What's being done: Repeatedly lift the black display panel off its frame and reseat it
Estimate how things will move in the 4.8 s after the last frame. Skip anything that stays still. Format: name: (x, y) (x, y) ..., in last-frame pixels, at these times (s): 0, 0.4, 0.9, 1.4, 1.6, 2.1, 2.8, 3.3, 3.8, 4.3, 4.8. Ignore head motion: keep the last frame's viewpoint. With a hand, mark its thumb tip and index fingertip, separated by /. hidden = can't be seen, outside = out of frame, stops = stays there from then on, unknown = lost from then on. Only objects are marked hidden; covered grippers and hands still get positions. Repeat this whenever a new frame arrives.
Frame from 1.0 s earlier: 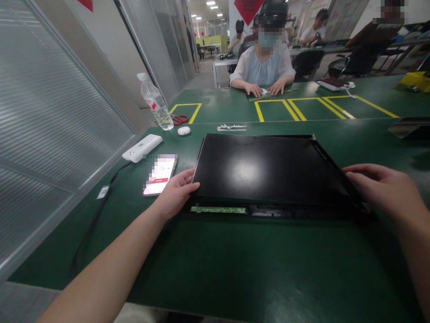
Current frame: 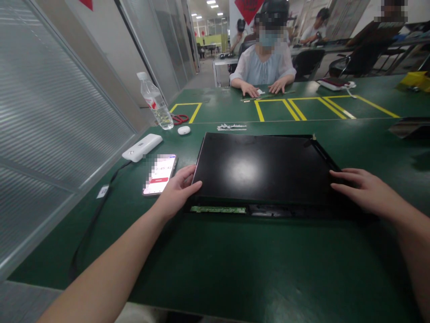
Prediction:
left hand: (204, 183)/(203, 167) (203, 187)/(202, 173) (204, 188)/(204, 176) (203, 190)/(202, 176) (204, 190)/(202, 175) (204, 190)/(201, 175) (206, 203)/(210, 183) (205, 201)/(212, 189) stops

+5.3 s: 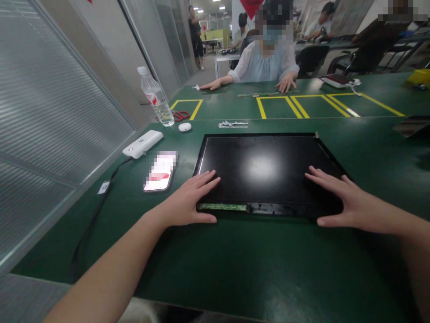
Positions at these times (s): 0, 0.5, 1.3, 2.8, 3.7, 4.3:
left hand: (216, 221)/(221, 179) (217, 217)/(222, 183) (217, 217)/(222, 184) (197, 180)/(200, 172) (193, 171)/(195, 160) (194, 169)/(196, 159)
right hand: (314, 215)/(304, 174) (313, 218)/(301, 177) (313, 218)/(301, 178) (338, 176)/(338, 175) (334, 177)/(336, 179) (333, 181)/(334, 179)

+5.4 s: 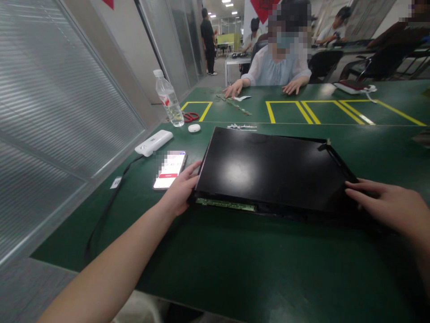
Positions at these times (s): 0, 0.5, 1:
left hand: (207, 178)/(202, 161) (208, 183)/(212, 169) (201, 177)/(210, 169)

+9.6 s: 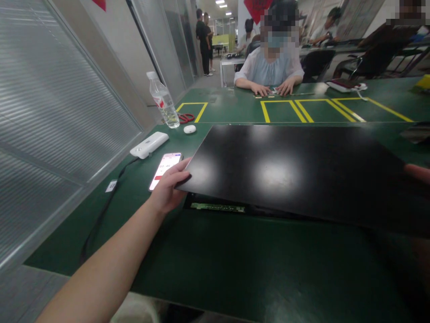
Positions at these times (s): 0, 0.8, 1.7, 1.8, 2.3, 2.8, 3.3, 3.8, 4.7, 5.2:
black display panel: (296, 170) (254, 158) (263, 166) stops
left hand: (192, 172)/(203, 159) (176, 161)/(184, 149) (199, 173)/(202, 158) (200, 174)/(203, 159) (203, 175)/(205, 161) (204, 176)/(204, 161) stops

